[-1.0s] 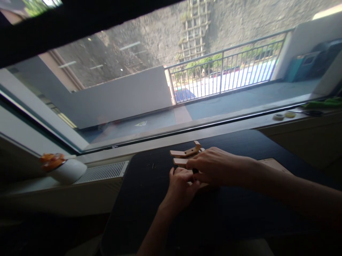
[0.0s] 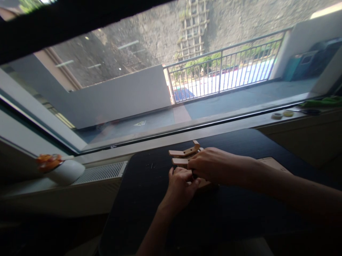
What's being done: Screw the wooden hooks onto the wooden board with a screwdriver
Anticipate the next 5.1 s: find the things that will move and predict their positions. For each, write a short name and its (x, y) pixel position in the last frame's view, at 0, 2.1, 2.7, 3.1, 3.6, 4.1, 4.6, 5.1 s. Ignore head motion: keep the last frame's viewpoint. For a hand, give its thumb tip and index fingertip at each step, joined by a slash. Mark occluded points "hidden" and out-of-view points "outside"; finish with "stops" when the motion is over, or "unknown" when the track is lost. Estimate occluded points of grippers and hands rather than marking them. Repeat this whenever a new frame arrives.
right hand: (200, 173)/(194, 175) (192, 175)/(193, 174) (190, 172)/(194, 169) (195, 171)/(197, 176) (194, 174)/(195, 176) (190, 173)/(194, 173) (194, 172)/(195, 177) (193, 174)/(195, 174)

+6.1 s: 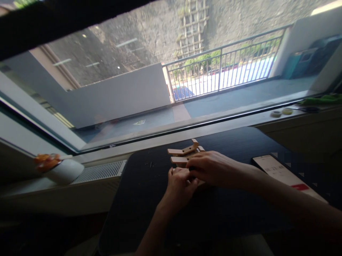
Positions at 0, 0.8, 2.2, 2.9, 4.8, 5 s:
left hand: (195, 180)/(197, 182) (195, 179)/(199, 180) (194, 179)/(196, 181) (186, 186)/(187, 177) (187, 188)/(186, 183) (186, 188)/(186, 182)

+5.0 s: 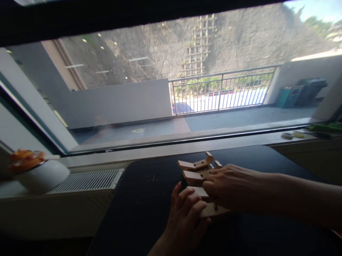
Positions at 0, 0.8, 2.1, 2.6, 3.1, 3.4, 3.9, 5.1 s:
small dark-handled screwdriver: (215, 204) (218, 203) (220, 192) (219, 195) (226, 188) (224, 194) stops
right hand: (216, 194)/(215, 200) (209, 192)/(213, 192) (219, 187)/(220, 188) (216, 188)/(221, 188) (223, 185)/(230, 191) (225, 189)/(226, 196) (223, 189)/(223, 195) (225, 190)/(227, 197)

